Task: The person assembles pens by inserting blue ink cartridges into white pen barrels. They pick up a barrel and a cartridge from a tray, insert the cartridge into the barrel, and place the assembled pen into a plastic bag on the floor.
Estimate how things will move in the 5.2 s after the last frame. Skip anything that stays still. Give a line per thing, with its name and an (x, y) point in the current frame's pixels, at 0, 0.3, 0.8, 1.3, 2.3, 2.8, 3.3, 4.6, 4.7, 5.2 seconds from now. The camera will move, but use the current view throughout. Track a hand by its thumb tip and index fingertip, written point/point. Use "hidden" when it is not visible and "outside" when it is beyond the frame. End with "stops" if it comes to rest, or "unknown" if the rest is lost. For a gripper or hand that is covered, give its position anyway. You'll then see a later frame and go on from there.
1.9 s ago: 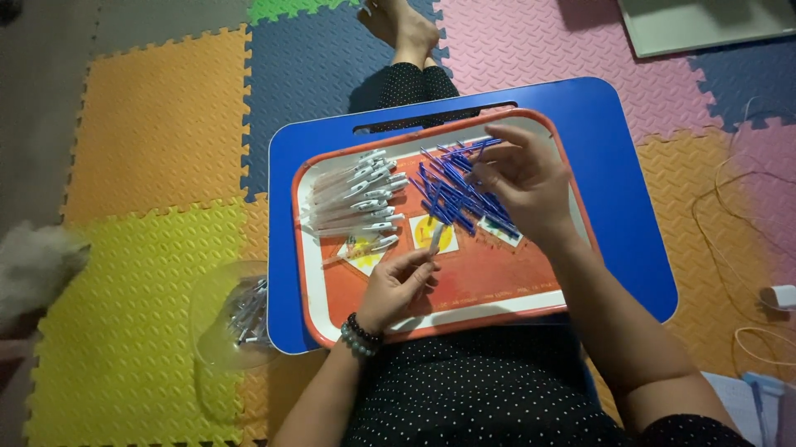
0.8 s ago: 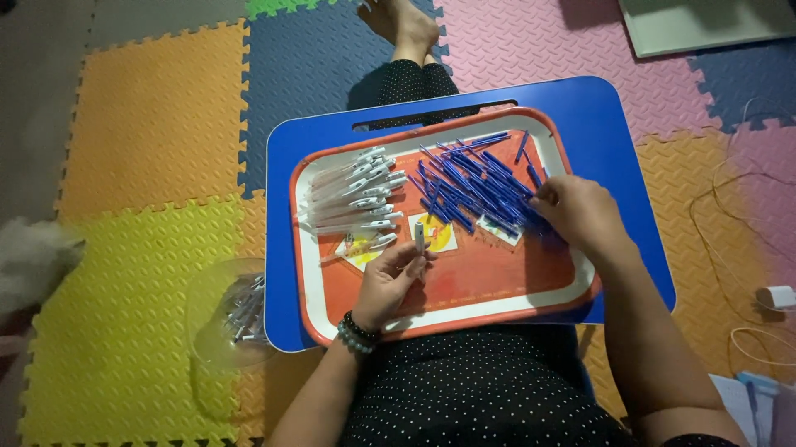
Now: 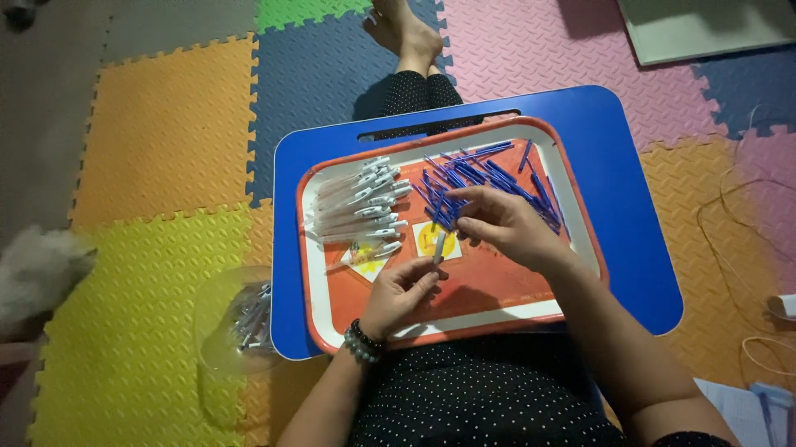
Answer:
white pen barrel: (438, 252) (433, 247) (433, 249) (434, 248) (434, 252) (429, 251) (427, 254) (400, 253) (334, 237) hidden
left hand: (434, 275)/(437, 260) (431, 271)/(433, 256) (431, 272)/(433, 258) (432, 275)/(433, 260) (427, 271)/(432, 261) (421, 266)/(425, 255) (416, 263)/(423, 257) (397, 266)/(402, 256) (338, 257)/(336, 241) (231, 276)/(216, 267)
right hand: (463, 224)/(451, 192) (458, 232)/(446, 222) (452, 220)/(435, 179) (442, 217)/(444, 180) (449, 211)/(445, 201) (448, 211)/(446, 216) (447, 220)/(439, 220) (451, 220)/(438, 202) (467, 215)/(462, 205) (493, 254)/(495, 249)

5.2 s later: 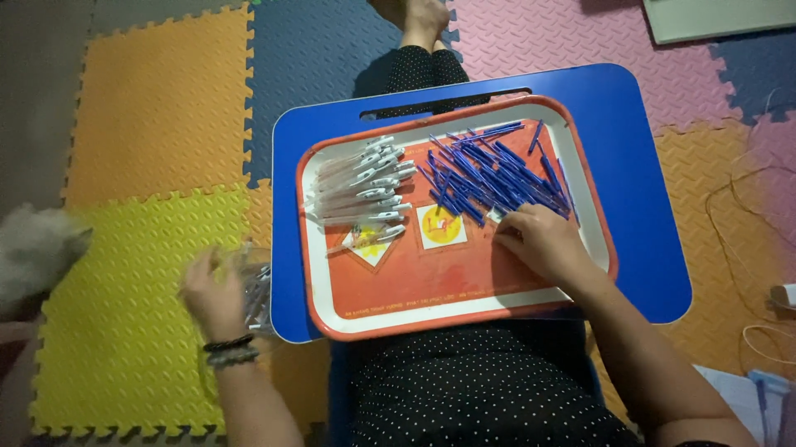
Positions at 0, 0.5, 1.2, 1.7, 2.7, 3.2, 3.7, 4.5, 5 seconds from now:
white pen barrel: (369, 241) (374, 234) (443, 235) (437, 236) (428, 230) (430, 232) (431, 233) (422, 228) (435, 233)
thin blue ink refill: hidden hidden hidden hidden (491, 146) (456, 151) (442, 187) hidden hidden
blue ink cartridge: hidden hidden hidden hidden hidden hidden hidden (435, 168) (448, 192)
left hand: (233, 257)/(217, 249) (368, 249)/(372, 236) (431, 253)/(437, 240) (429, 255)/(434, 242) (421, 248)/(427, 237) (427, 253)/(435, 240) (428, 254)/(436, 239) (422, 249)/(428, 236) (430, 256)/(438, 242)
right hand: (501, 240)/(503, 235) (499, 227)/(490, 218) (461, 205)/(462, 192) (463, 209)/(459, 205) (498, 156)/(502, 156) (460, 172)/(456, 163) (448, 188)/(444, 180) (442, 182)/(441, 168) (454, 183)/(454, 157)

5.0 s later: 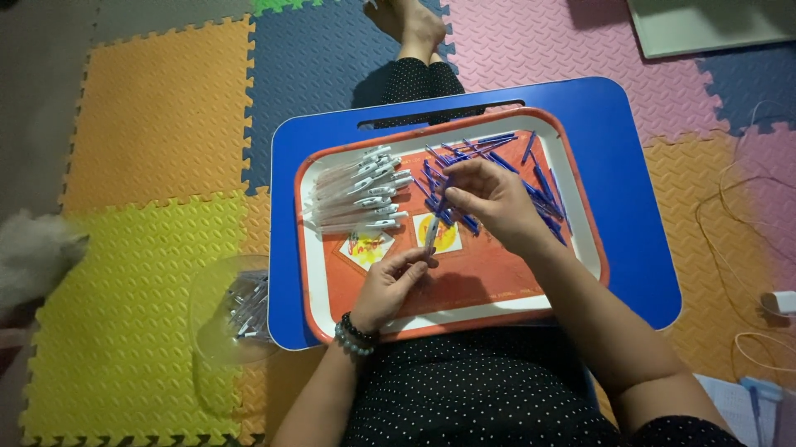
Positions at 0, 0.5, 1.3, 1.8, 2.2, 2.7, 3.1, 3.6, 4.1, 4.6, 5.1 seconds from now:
white pen barrel: (430, 241) (433, 242) (431, 242) (428, 246) (429, 247) (276, 236) hidden hidden hidden hidden hidden
white pen barrel: hidden hidden hidden hidden hidden (361, 226) (361, 226) (369, 226) (431, 237) (430, 238) (429, 244)
left hand: (426, 264)/(433, 251) (425, 266)/(432, 253) (424, 263)/(428, 248) (422, 262)/(426, 250) (421, 265)/(424, 251) (279, 259)/(279, 246) (245, 273)/(227, 260) (361, 231)/(363, 221) (430, 252)/(433, 238) (428, 255)/(432, 242) (429, 258)/(434, 246)
right hand: (448, 192)/(448, 168) (451, 192)/(448, 181) (444, 205)/(442, 210) (441, 209)/(440, 217) (440, 209)/(444, 217) (481, 218)/(486, 212) (513, 242)/(514, 240) (523, 238)/(516, 225) (458, 197)/(458, 177) (442, 210)/(446, 198) (476, 197)/(475, 191)

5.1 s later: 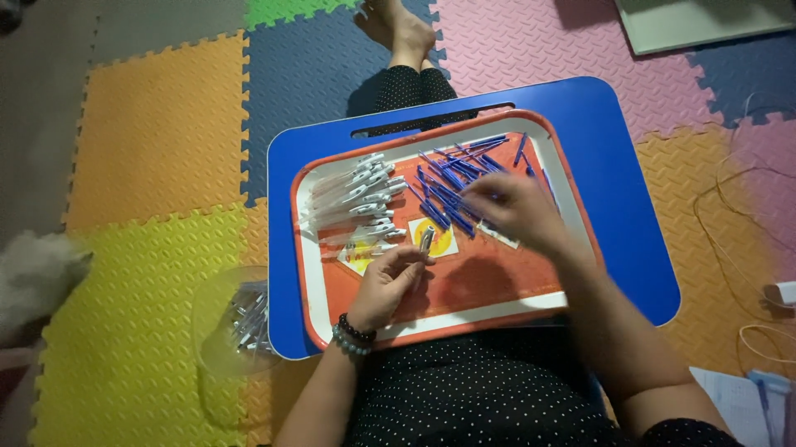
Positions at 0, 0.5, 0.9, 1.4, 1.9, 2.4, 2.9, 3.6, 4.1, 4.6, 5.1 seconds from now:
thin blue ink refill: hidden hidden hidden (471, 148) (425, 216) hidden hidden hidden hidden hidden hidden
blue ink cartridge: hidden hidden hidden hidden hidden (455, 218) (446, 214) (441, 204) (441, 209) (439, 218) hidden
right hand: (468, 202)/(467, 196) (554, 180)/(576, 161) (574, 172)/(576, 163) (462, 167)/(469, 148) (442, 196)/(429, 187) (463, 229)/(465, 223) (455, 222)/(454, 211) (438, 218)/(441, 175) (441, 216)/(444, 180) (444, 208)/(443, 203) (440, 220)/(441, 223)

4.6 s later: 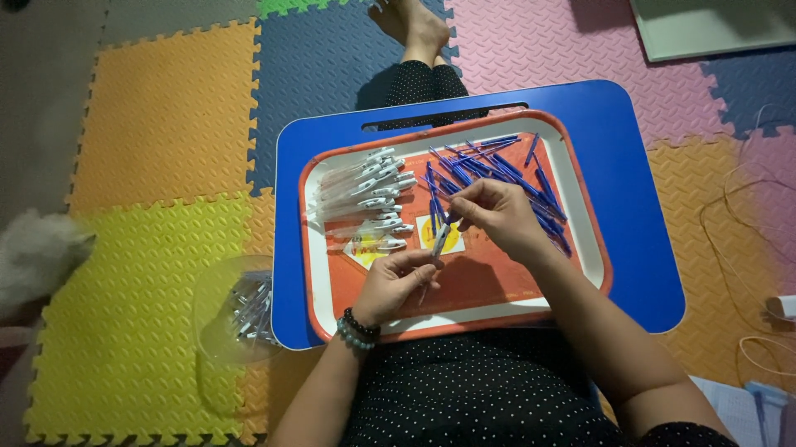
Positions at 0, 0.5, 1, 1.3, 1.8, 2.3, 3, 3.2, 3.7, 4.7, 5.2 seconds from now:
white pen barrel: hidden hidden hidden hidden hidden hidden (370, 245) (370, 245) (389, 244) (438, 249) (427, 251)
left hand: (431, 265)/(434, 251) (430, 262)/(432, 250) (429, 265)/(430, 251) (429, 264)/(432, 252) (428, 267)/(430, 253) (427, 266)/(430, 253) (239, 265)/(218, 258) (344, 252)/(349, 238) (394, 252)/(400, 239) (437, 257)/(442, 239) (427, 253)/(427, 231)
right hand: (454, 203)/(453, 199) (449, 215)/(450, 219) (447, 218)/(449, 222) (446, 216)/(444, 221) (447, 219)/(450, 225) (448, 216)/(447, 222) (472, 239)/(477, 232) (472, 236)/(474, 231) (472, 220)/(464, 211) (460, 231)/(453, 222) (439, 190)/(445, 189)

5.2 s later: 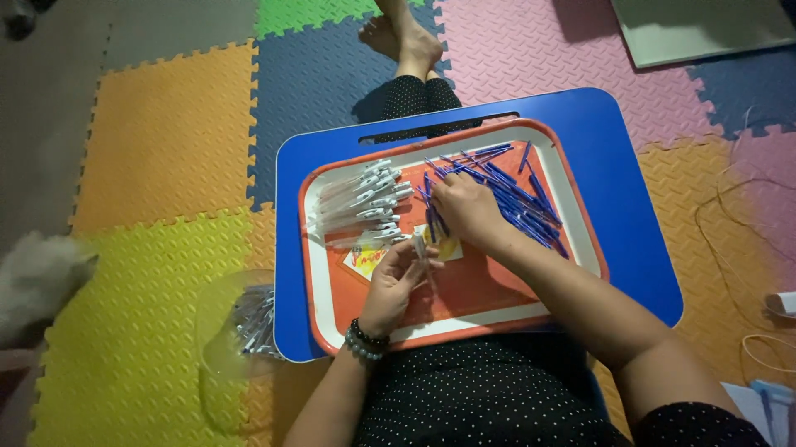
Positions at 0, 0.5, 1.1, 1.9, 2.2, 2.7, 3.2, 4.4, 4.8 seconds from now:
white pen barrel: (423, 258) (432, 269) (435, 269) (430, 260) (422, 255) (420, 259) (429, 270) (427, 257) (427, 259)
thin blue ink refill: (434, 176) (441, 187) (465, 183) (434, 225) hidden hidden hidden hidden hidden
blue ink cartridge: hidden hidden hidden hidden (456, 221) (447, 202) (453, 205) hidden hidden
left hand: (423, 261)/(423, 239) (431, 277)/(417, 226) (436, 279)/(422, 227) (434, 273)/(432, 237) (423, 264)/(414, 228) (418, 259)/(396, 214) (427, 266)/(410, 223) (427, 262)/(430, 243) (423, 261)/(427, 245)
right hand: (433, 199)/(440, 198) (444, 199)/(443, 179) (467, 185)/(484, 141) (448, 211)/(436, 192) (464, 228)/(468, 221) (451, 205)/(452, 194) (457, 195)/(461, 178) (436, 217)/(437, 219) (436, 221)/(440, 223)

